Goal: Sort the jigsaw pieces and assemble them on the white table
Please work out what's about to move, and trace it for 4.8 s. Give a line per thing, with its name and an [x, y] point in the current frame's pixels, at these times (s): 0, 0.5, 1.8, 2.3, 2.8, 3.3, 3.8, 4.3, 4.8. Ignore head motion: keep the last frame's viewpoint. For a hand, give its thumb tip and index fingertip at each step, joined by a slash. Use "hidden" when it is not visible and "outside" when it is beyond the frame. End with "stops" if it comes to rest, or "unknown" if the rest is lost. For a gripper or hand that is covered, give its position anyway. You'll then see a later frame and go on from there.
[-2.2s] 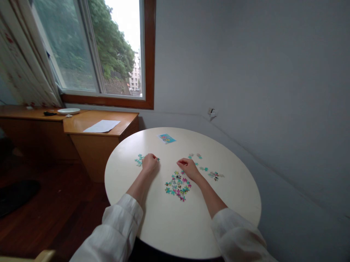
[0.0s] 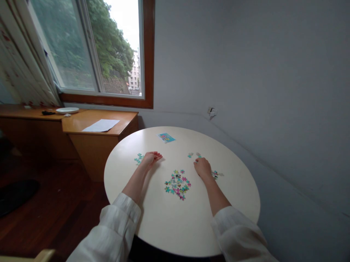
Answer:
teal jigsaw piece: [156, 158] [158, 157] [159, 157] [159, 157] [159, 158] [159, 157] [160, 158] [165, 160] [169, 167]
turquoise jigsaw piece: [196, 162] [195, 162] [193, 160] [190, 157] [189, 155] [190, 155] [185, 163] [184, 165] [183, 165]
left hand: [158, 157]/[158, 151] [159, 155]/[159, 151] [161, 154]/[159, 152] [162, 159]/[164, 154] [160, 155]/[164, 154] [158, 152]/[165, 154] [160, 156]/[164, 154] [167, 157]/[166, 158] [170, 167]/[170, 168]
right hand: [195, 162]/[196, 162] [195, 162]/[196, 162] [193, 161]/[192, 158] [191, 158]/[190, 156] [190, 155]/[191, 154] [190, 155]/[191, 153] [183, 161]/[185, 162] [183, 163]/[183, 164] [183, 163]/[182, 164]

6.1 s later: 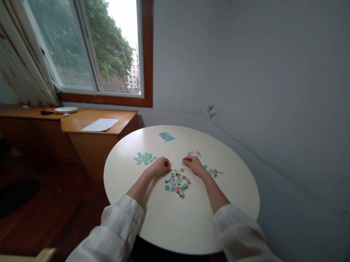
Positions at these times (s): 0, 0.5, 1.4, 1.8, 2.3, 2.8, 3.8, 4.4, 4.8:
turquoise jigsaw piece: [184, 163] [184, 162] [177, 160] [176, 161] [175, 160] hidden hidden hidden hidden
left hand: [171, 170]/[170, 170] [170, 157]/[169, 146] [174, 161]/[176, 162] [174, 162]/[176, 160] [175, 160]/[175, 160] [170, 158]/[172, 158] stops
right hand: [183, 161]/[182, 161] [184, 160]/[183, 159] [178, 160]/[177, 157] [177, 161]/[177, 158] [176, 159]/[176, 161] [177, 164]/[178, 167] [181, 160]/[183, 162] [184, 160]/[184, 161] [209, 168]/[211, 166]

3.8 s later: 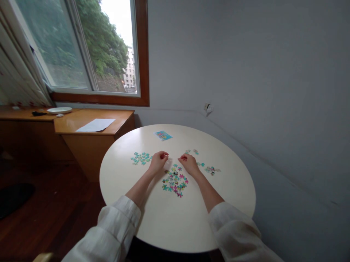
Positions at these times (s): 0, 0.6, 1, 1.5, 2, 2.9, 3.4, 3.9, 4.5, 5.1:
teal jigsaw piece: [203, 164] [203, 164] [203, 164] [203, 164] [203, 164] [199, 162] [199, 162] [198, 162] [199, 163] [191, 157]
right hand: [179, 158]/[180, 160] [182, 159]/[182, 159] [207, 166]/[208, 164] [202, 162]/[204, 164] [196, 163]/[200, 156] [198, 162]/[199, 160] [197, 161]/[200, 161] [197, 161]/[200, 162] [199, 162]/[200, 162] [191, 156]/[191, 156]

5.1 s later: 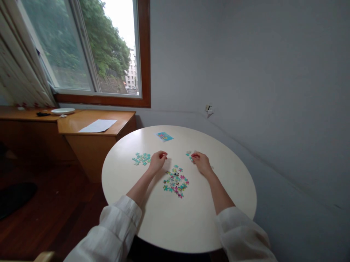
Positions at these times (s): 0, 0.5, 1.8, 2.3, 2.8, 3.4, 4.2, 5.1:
teal jigsaw piece: [191, 158] [173, 161] [157, 161] [155, 160] [154, 159] hidden hidden hidden
pale green jigsaw piece: hidden hidden hidden hidden [195, 162] [194, 163] [191, 156] [185, 157]
left hand: [166, 155]/[168, 155] [174, 160]/[173, 164] [155, 162]/[156, 162] unknown
right hand: [192, 157]/[192, 157] [174, 166]/[174, 160] [177, 162]/[179, 157] [177, 162]/[179, 157] [195, 161]/[198, 160] [194, 162]/[195, 161] [192, 157]/[190, 154] [185, 157]/[185, 155]

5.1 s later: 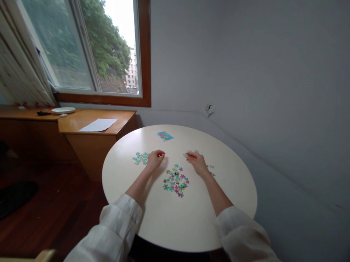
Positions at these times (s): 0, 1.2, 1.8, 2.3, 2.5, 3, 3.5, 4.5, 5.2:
pale green jigsaw piece: [185, 156] [174, 160] [159, 156] [159, 156] [161, 156] [163, 158] [163, 157] hidden hidden
blue-green jigsaw piece: hidden hidden hidden hidden hidden [200, 167] [200, 166] [177, 160] [176, 162]
left hand: [163, 155]/[165, 155] [174, 161]/[175, 158] [159, 158]/[160, 155] [157, 158]/[160, 154] [159, 156]/[163, 154] [162, 160]/[163, 157] [162, 159]/[165, 157] [175, 159]/[175, 161] [175, 162]/[176, 163]
right hand: [185, 156]/[185, 154] [176, 162]/[174, 159] [176, 163]/[174, 161] [180, 159]/[177, 159] [194, 156]/[191, 155] [199, 169]/[201, 165] [200, 165]/[202, 166] [176, 160]/[178, 159] [175, 161]/[177, 160]

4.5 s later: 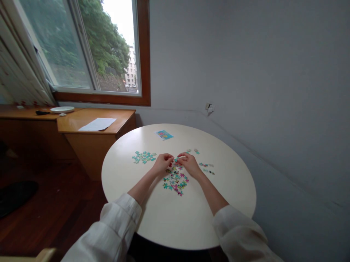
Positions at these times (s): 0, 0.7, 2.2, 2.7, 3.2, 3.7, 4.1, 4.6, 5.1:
blue-green jigsaw piece: [176, 159] [176, 161] [163, 154] [157, 155] [156, 156] hidden hidden hidden hidden
left hand: [174, 158]/[175, 160] [175, 161]/[176, 162] [163, 155]/[164, 153] [155, 155]/[157, 156] [154, 156]/[155, 157] [156, 151]/[156, 153] stops
right hand: [176, 159]/[178, 158] [175, 160]/[177, 159] [176, 161]/[177, 159] [175, 162]/[176, 160] [174, 162]/[175, 161] [203, 162]/[203, 161] [201, 165]/[202, 164] stops

